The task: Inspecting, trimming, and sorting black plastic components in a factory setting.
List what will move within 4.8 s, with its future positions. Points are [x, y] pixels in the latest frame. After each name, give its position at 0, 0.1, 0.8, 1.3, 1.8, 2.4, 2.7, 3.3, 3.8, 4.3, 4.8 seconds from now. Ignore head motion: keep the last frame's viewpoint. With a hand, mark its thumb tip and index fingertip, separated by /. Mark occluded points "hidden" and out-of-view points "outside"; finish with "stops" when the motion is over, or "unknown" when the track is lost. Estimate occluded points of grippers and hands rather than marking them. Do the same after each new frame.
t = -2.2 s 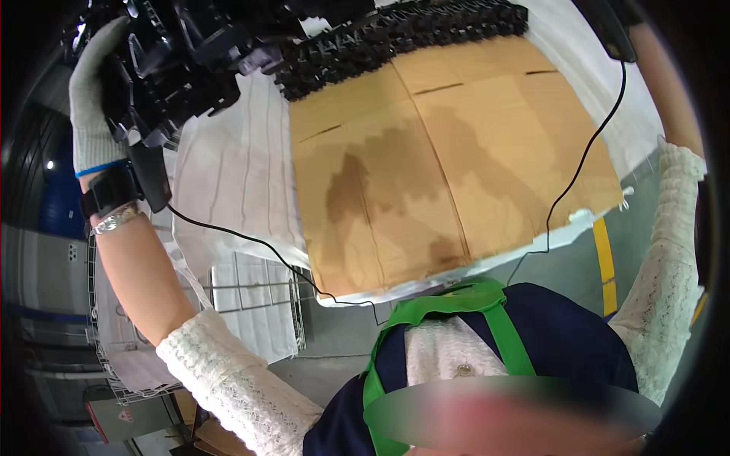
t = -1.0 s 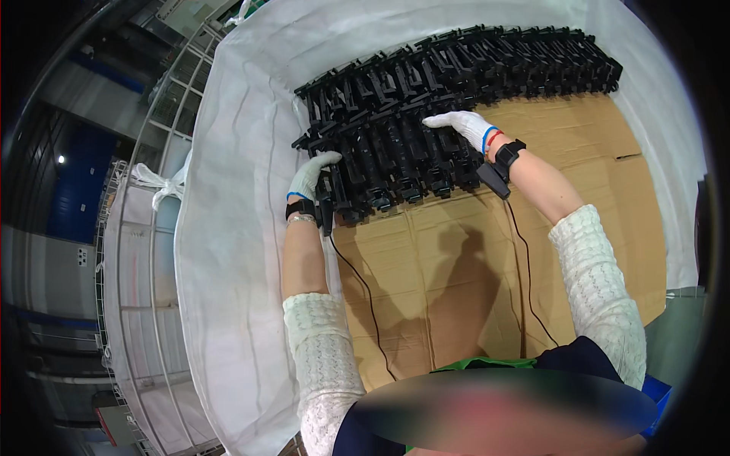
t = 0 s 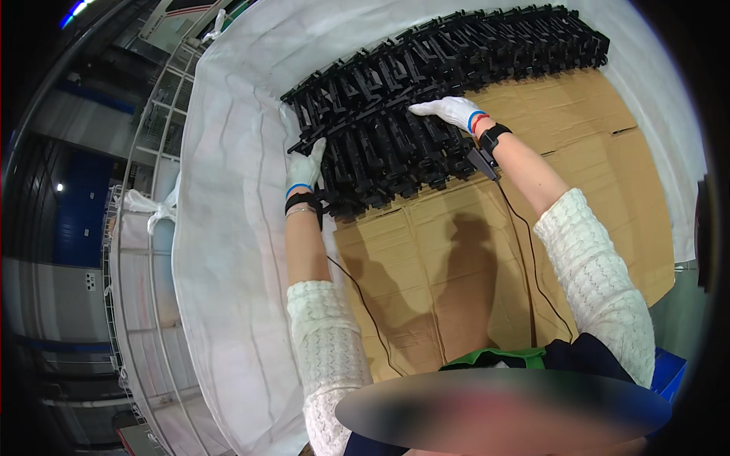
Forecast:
bunch of black plastic frames: [386, 157] [390, 155] [390, 162] [392, 155] [395, 154] [399, 153] [403, 154] [406, 152] [411, 159] [423, 176] [423, 176]
left hand: [321, 142]/[300, 150] [324, 136]/[302, 145] [463, 193]/[481, 176] [463, 184]/[485, 170] [464, 191]/[479, 165] [476, 234]/[480, 199] [480, 257]/[481, 220] [503, 299]/[496, 261] [500, 310]/[492, 275] [508, 320]/[504, 300] [474, 315]/[478, 325]
right hand: [411, 109]/[437, 107] [411, 109]/[440, 108] [423, 114]/[448, 110] [441, 102]/[456, 108] [474, 110]/[467, 107] [473, 149]/[465, 118] [470, 151]/[472, 115] [469, 149]/[465, 122] [479, 158]/[482, 120] [511, 205]/[517, 178] [477, 338]/[460, 327]

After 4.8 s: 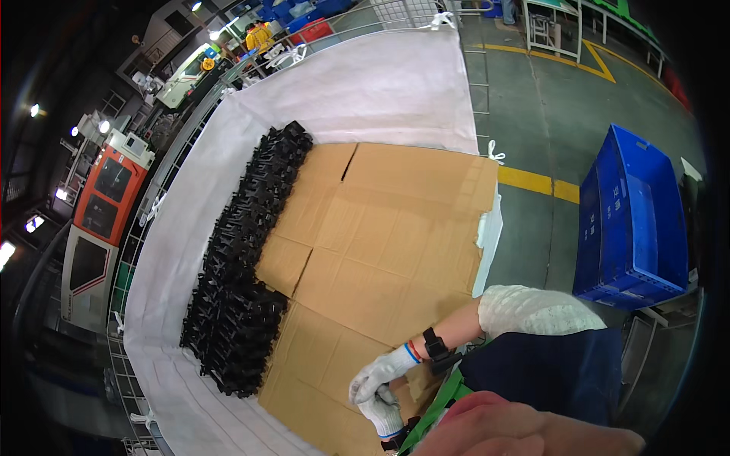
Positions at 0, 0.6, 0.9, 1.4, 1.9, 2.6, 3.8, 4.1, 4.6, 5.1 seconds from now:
left hand: [360, 383]/[373, 385] [405, 406]/[410, 404] [429, 414]/[434, 411] [439, 405]/[443, 401] [446, 384]/[449, 377] [601, 413]/[594, 416] unknown
right hand: [358, 395]/[356, 397] outside/[423, 455] outside [477, 437]/[476, 440] [501, 432]/[502, 430] [618, 416]/[618, 416] unknown

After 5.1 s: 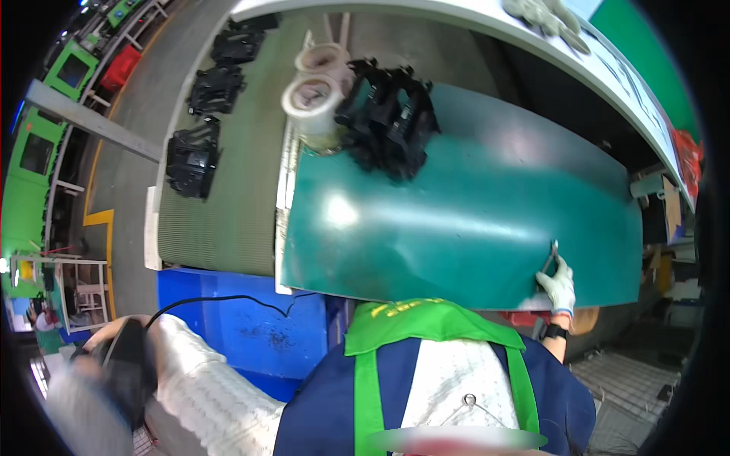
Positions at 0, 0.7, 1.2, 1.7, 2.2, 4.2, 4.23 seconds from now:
cutting pliers: [553, 259] [555, 266] [553, 263] [541, 245] [412, 290] [548, 237] [548, 237]
black plastic frame: [193, 157] [191, 164] [189, 160] [199, 237] [345, 259] [448, 269] [448, 269]
black plastic frame: hidden [190, 170] [189, 165] [202, 247] [350, 290] [393, 241] [393, 241]
left hand: [89, 241]/[96, 209] [214, 169]/[202, 158] [212, 155]/[200, 150] [216, 221]/[195, 222] [365, 266]/[355, 241] [442, 252]/[458, 230] [442, 253]/[459, 231]
right hand: [543, 275]/[562, 254] [550, 282]/[560, 269] [548, 277]/[557, 265] [534, 242]/[541, 230] [407, 279]/[396, 235] [516, 232]/[503, 210] [516, 231]/[502, 210]

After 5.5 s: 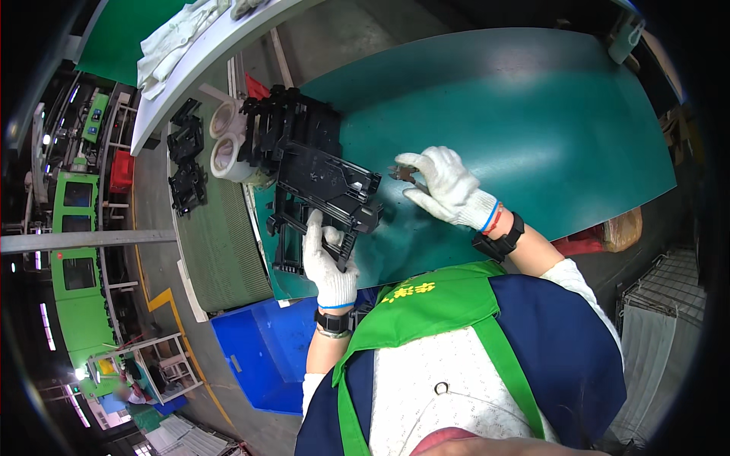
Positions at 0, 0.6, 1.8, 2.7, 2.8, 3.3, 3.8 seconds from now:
cutting pliers: [407, 176] [445, 148] [463, 176] [442, 139] [439, 135] [428, 118] [445, 139]
black plastic frame: [323, 203] [373, 207] [437, 144] [351, 126] [354, 125] [348, 127] [348, 127]
black plastic frame: [294, 237] [294, 237] [353, 197] [324, 125] [320, 130] [325, 126] [325, 126]
left hand: [313, 220]/[317, 211] [359, 217]/[359, 208] [336, 217]/[330, 172] [318, 142]/[318, 139] [310, 162]/[308, 155] [290, 229]/[292, 221] [201, 302]/[199, 288]
right hand: [413, 190]/[404, 158] [433, 171]/[432, 147] [453, 195]/[448, 173] [377, 154]/[369, 125] [382, 151]/[373, 123] [429, 137]/[422, 111] [440, 151]/[441, 120]

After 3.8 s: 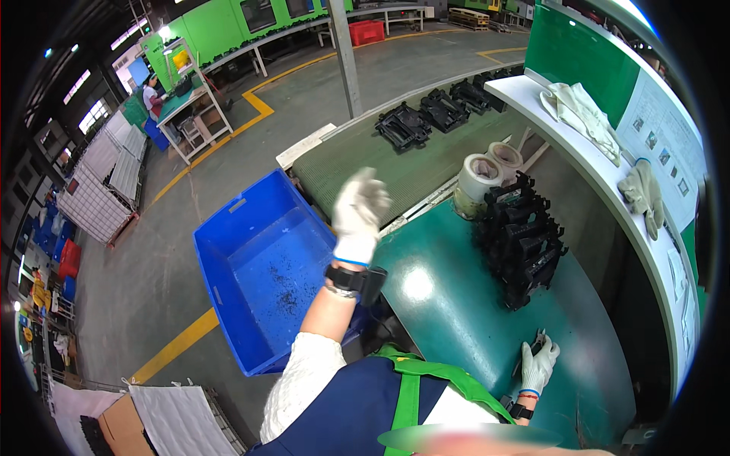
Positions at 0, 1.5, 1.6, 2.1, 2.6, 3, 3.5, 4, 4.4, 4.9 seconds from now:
left hand: [353, 179]/[366, 173] [455, 310]/[454, 293] [456, 320]/[457, 304] [460, 359]/[458, 344] [463, 368]/[461, 353] [468, 369]/[465, 353] [464, 368]/[460, 354] [468, 369]/[465, 353] [468, 366]/[464, 350] [471, 355]/[463, 350]
right hand: [527, 348]/[549, 338] [535, 347]/[546, 342] [538, 344]/[548, 340] [539, 339]/[544, 334] [519, 337]/[521, 335] [500, 339]/[502, 336] [495, 341]/[496, 339] [485, 342]/[486, 340] stops

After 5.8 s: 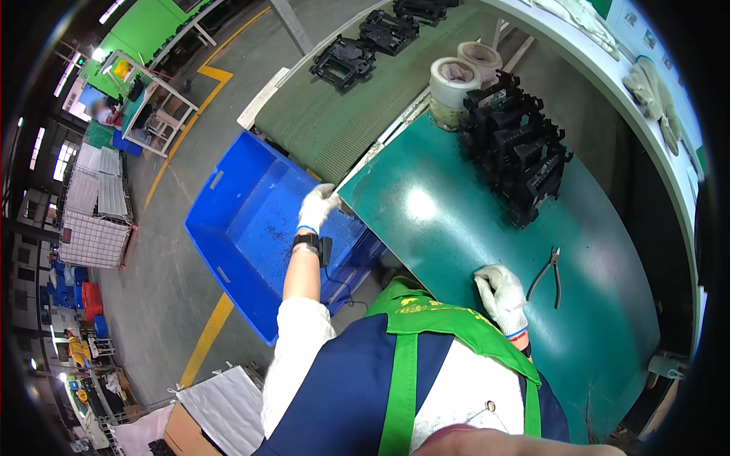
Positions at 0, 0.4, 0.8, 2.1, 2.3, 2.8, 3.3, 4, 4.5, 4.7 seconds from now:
left hand: [342, 203]/[330, 184] [339, 203]/[331, 187] [334, 193]/[336, 184] [319, 110]/[320, 114] [335, 65]/[340, 69] [345, 76]/[347, 72] [466, 268]/[482, 263] [303, 94]/[320, 90] [289, 135]/[303, 133] [293, 157]/[297, 154]
right hand: [480, 282]/[481, 278] [477, 287]/[479, 283] [476, 285]/[478, 281] [474, 280]/[475, 277] [469, 284]/[470, 282] [468, 279]/[470, 275] [468, 279]/[466, 264] [390, 273]/[380, 271] [404, 260]/[403, 263] [424, 229]/[422, 225]

